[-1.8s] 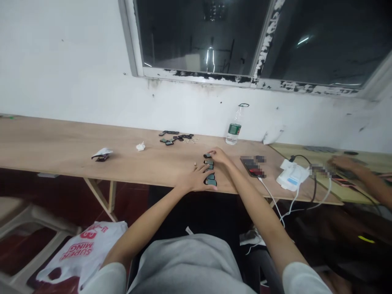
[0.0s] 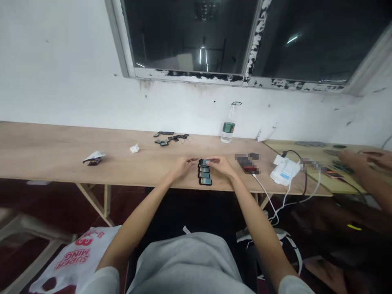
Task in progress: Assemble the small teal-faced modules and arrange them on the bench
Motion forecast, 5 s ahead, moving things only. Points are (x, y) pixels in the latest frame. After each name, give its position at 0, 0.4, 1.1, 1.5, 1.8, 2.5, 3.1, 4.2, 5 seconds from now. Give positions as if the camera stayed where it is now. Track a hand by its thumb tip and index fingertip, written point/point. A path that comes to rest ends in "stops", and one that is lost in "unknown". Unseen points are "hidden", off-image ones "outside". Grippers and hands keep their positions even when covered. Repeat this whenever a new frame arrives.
teal-faced black module: (204, 163) (205, 163) (205, 162) (205, 162) (205, 163) (212, 159) (213, 163) (209, 163) (214, 162)
left hand: (196, 161)/(200, 160) (200, 163)/(204, 162) (201, 165)/(205, 166) (201, 167)/(205, 166) (201, 164)/(202, 164) (205, 170)/(205, 161) (198, 164)/(198, 164) (191, 166)/(192, 165) (195, 169)/(199, 163)
right hand: (206, 163)/(205, 161) (206, 163)/(204, 160) (205, 163)/(204, 160) (205, 163)/(203, 160) (206, 164)/(203, 161) (213, 159)/(214, 156) (217, 162)/(214, 164) (214, 167)/(211, 166) (215, 164)/(215, 161)

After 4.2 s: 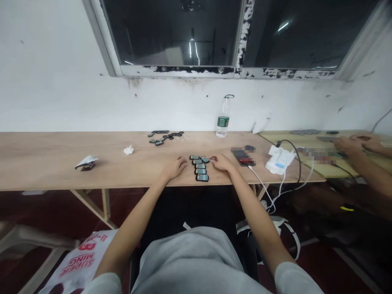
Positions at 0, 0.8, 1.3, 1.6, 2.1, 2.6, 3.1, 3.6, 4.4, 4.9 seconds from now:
left hand: (187, 163)/(188, 162) (191, 166)/(194, 159) (193, 160)/(192, 159) (197, 165)/(200, 160) (195, 165)/(198, 162) (195, 163)/(197, 161) (184, 166)/(186, 163) (185, 169)/(186, 165) (188, 163)/(189, 163) (192, 164)/(196, 159)
right hand: (210, 162)/(207, 161) (211, 160)/(211, 157) (205, 156)/(204, 154) (203, 161)/(201, 157) (201, 161)/(198, 157) (198, 160)/(198, 157) (216, 158)/(215, 157) (211, 157)/(213, 159) (200, 167)/(203, 165) (198, 158)/(196, 158)

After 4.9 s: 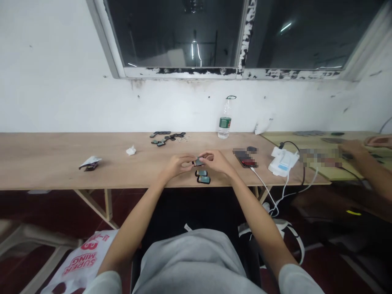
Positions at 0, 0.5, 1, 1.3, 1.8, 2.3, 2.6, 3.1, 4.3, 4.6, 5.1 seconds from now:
teal-faced black module: (202, 173) (202, 173) (202, 173) (202, 173) (202, 173) (202, 173) (201, 173) (200, 164) (203, 172) stops
left hand: (195, 165)/(198, 161) (193, 165)/(197, 162) (189, 160)/(192, 159) (186, 169)/(186, 162) (188, 170)/(189, 165) (190, 170)/(190, 168) (194, 174)/(197, 172) (196, 169)/(201, 166) (185, 167)/(183, 163) stops
right hand: (200, 160)/(198, 159) (199, 159)/(199, 158) (201, 158)/(202, 159) (205, 165)/(205, 165) (203, 167)/(205, 168) (205, 172)/(205, 172) (202, 176)/(205, 174) (200, 166)/(200, 164) (204, 170)/(204, 171) (203, 177)/(205, 176) (203, 178)/(204, 175)

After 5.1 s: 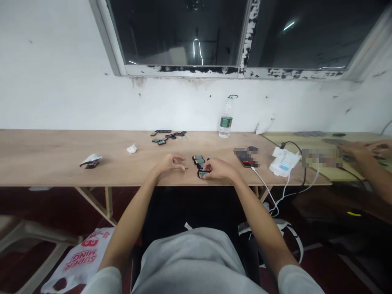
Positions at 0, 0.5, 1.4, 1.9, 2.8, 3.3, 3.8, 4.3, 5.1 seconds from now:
teal-faced black module: (205, 175) (200, 162) (203, 160) (219, 164) (216, 167) stops
left hand: (187, 168)/(186, 162) (198, 169)/(201, 165) (198, 165)/(199, 164) (183, 161)/(183, 159) (185, 171)/(184, 165) (183, 170)/(183, 165) (191, 162)/(193, 156) (194, 164)/(195, 163) (193, 160)/(194, 160)
right hand: (204, 177)/(205, 174) (200, 165)/(200, 164) (201, 161)/(202, 160) (219, 161)/(221, 159) (208, 159)/(207, 164) (195, 162)/(204, 163) (193, 155)/(197, 154) stops

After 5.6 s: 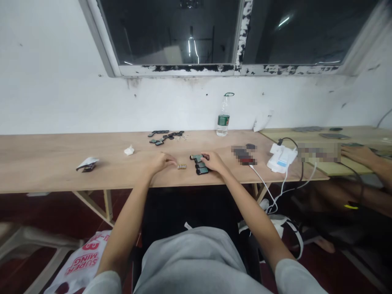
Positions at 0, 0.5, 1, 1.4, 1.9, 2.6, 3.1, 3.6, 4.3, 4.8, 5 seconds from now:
teal-faced black module: (195, 157) (195, 157) (194, 156) (194, 151) (191, 162) (194, 158) (211, 165) stops
small brass cap: hidden hidden hidden hidden hidden hidden (174, 154) (174, 159) (174, 165) stops
left hand: (180, 163)/(177, 165) (181, 171)/(181, 164) (178, 170)/(179, 161) (179, 160)/(180, 159) (191, 166)/(193, 164) (191, 164)/(193, 160) (178, 154)/(179, 156) unknown
right hand: (201, 159)/(199, 155) (198, 157)/(196, 156) (194, 160)/(196, 159) (194, 152)/(195, 150) (192, 160)/(190, 158) (193, 156)/(192, 155) (207, 155)/(208, 156) (215, 167)/(218, 166) (218, 172)/(216, 168) (219, 159)/(220, 161) (221, 160)/(221, 161)

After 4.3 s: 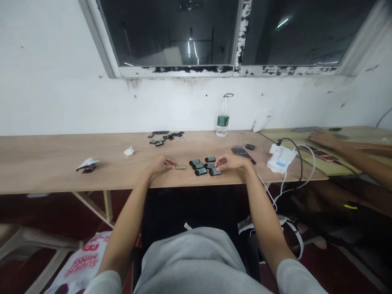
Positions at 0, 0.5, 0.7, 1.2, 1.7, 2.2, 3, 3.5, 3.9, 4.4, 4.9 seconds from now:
teal-faced black module: (210, 159) (210, 159) (210, 159) (210, 159) (210, 159) (210, 159) (210, 159) (212, 159) (213, 158) (217, 157) (199, 160)
small brass cap: (174, 166) (173, 167) (173, 167) (173, 167) (173, 167) (173, 167) (173, 167) (173, 167) (173, 166) (173, 159) (192, 160)
left hand: (177, 168)/(177, 165) (173, 162)/(171, 163) (171, 160)/(169, 163) (170, 160)/(171, 162) (170, 161)/(171, 162) (171, 162)/(171, 162) (175, 165)/(176, 162) (176, 168)/(177, 164) (175, 168)/(176, 165) (177, 162)/(176, 160) (192, 163)/(195, 160)
right hand: (217, 172)/(215, 168) (218, 160)/(220, 161) (220, 160)/(221, 162) (221, 161)/(220, 162) (220, 161)/(220, 162) (220, 161)/(220, 162) (217, 160)/(211, 156) unknown

